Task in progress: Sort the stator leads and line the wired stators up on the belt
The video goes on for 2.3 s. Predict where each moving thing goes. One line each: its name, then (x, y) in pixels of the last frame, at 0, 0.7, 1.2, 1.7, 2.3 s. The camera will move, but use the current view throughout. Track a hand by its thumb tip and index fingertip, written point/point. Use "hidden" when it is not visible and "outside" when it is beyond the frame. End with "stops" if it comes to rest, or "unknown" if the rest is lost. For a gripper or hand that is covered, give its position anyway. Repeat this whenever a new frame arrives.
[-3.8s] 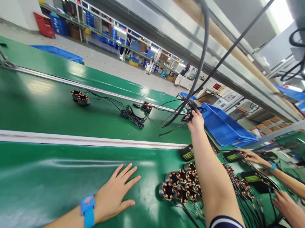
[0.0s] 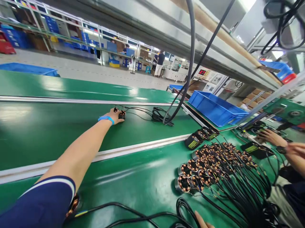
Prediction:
pair of stators with black cables: (119, 114) (88, 167) (69, 183) (79, 179) (64, 211)
left hand: (124, 119)/(121, 113) (90, 180)/(92, 175) (76, 190)/(76, 192) (77, 157)/(93, 153) (88, 157)/(104, 150)

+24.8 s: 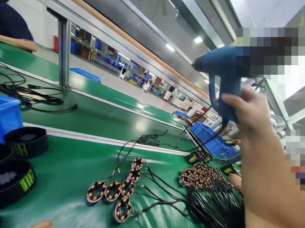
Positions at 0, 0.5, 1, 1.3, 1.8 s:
copper-wound stator with black cable: (123, 210) (123, 210) (125, 211) (124, 223) (125, 224)
blue heat gun: (229, 70) (187, 77) hidden hidden hidden
right hand: (220, 98)/(222, 90) (186, 93)/(184, 90) (137, 204)/(134, 219) (142, 204)/(139, 217) (143, 180)/(140, 186)

